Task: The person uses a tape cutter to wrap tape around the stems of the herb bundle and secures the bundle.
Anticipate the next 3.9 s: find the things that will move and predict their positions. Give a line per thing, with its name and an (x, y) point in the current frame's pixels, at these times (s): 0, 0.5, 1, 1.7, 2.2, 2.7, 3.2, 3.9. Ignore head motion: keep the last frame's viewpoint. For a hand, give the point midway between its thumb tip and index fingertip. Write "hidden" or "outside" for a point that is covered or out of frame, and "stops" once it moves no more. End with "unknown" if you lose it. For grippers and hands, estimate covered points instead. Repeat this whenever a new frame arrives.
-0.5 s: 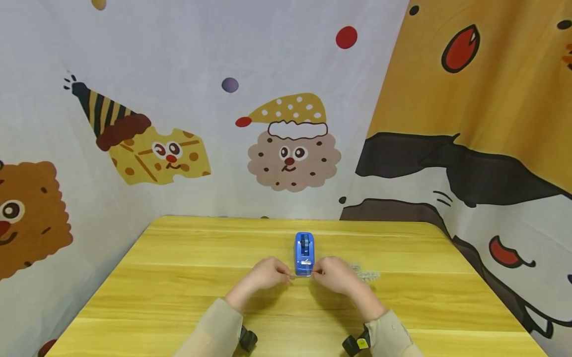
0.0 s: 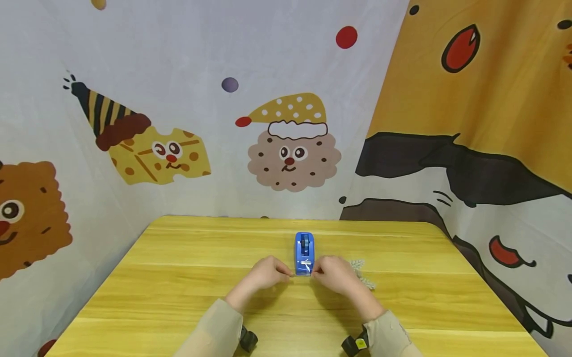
left hand: (292, 279) (291, 279) (291, 280) (292, 258) (297, 240) (301, 244) stops

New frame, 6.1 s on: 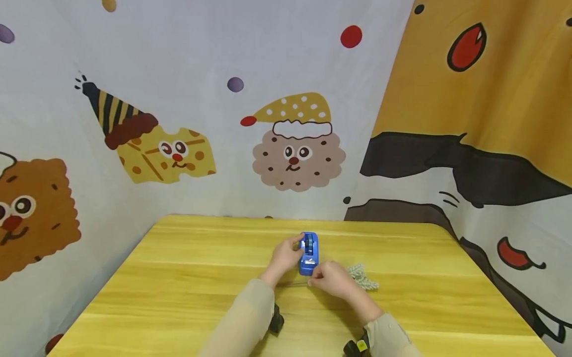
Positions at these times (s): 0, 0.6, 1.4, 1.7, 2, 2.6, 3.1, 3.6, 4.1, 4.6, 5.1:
gray-green herb bundle: (359, 277) (365, 274) (368, 269) (368, 269) (367, 270) (366, 268) (366, 270) (365, 268) stops
left hand: (305, 243) (300, 269) (298, 273) (297, 272) (298, 270) (298, 267) (298, 266) stops
right hand: (312, 288) (317, 279) (320, 270) (320, 274) (319, 273) (315, 268) (316, 266) (317, 259) (316, 265) stops

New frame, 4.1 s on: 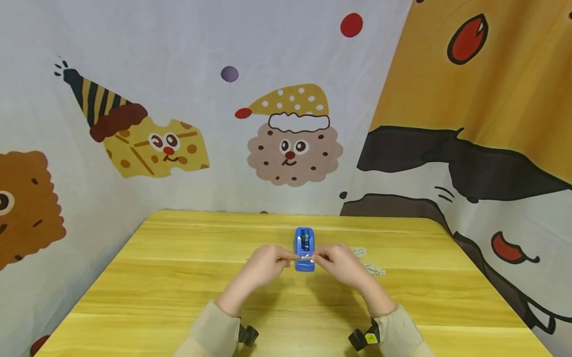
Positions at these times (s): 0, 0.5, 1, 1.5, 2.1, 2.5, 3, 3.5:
gray-green herb bundle: (365, 265) (363, 262) (365, 262) (369, 258) (372, 270) (370, 276) stops
left hand: (296, 261) (296, 259) (295, 259) (299, 259) (295, 274) (296, 281) stops
right hand: (314, 262) (314, 265) (315, 264) (316, 257) (322, 272) (321, 279) (320, 282) (320, 284)

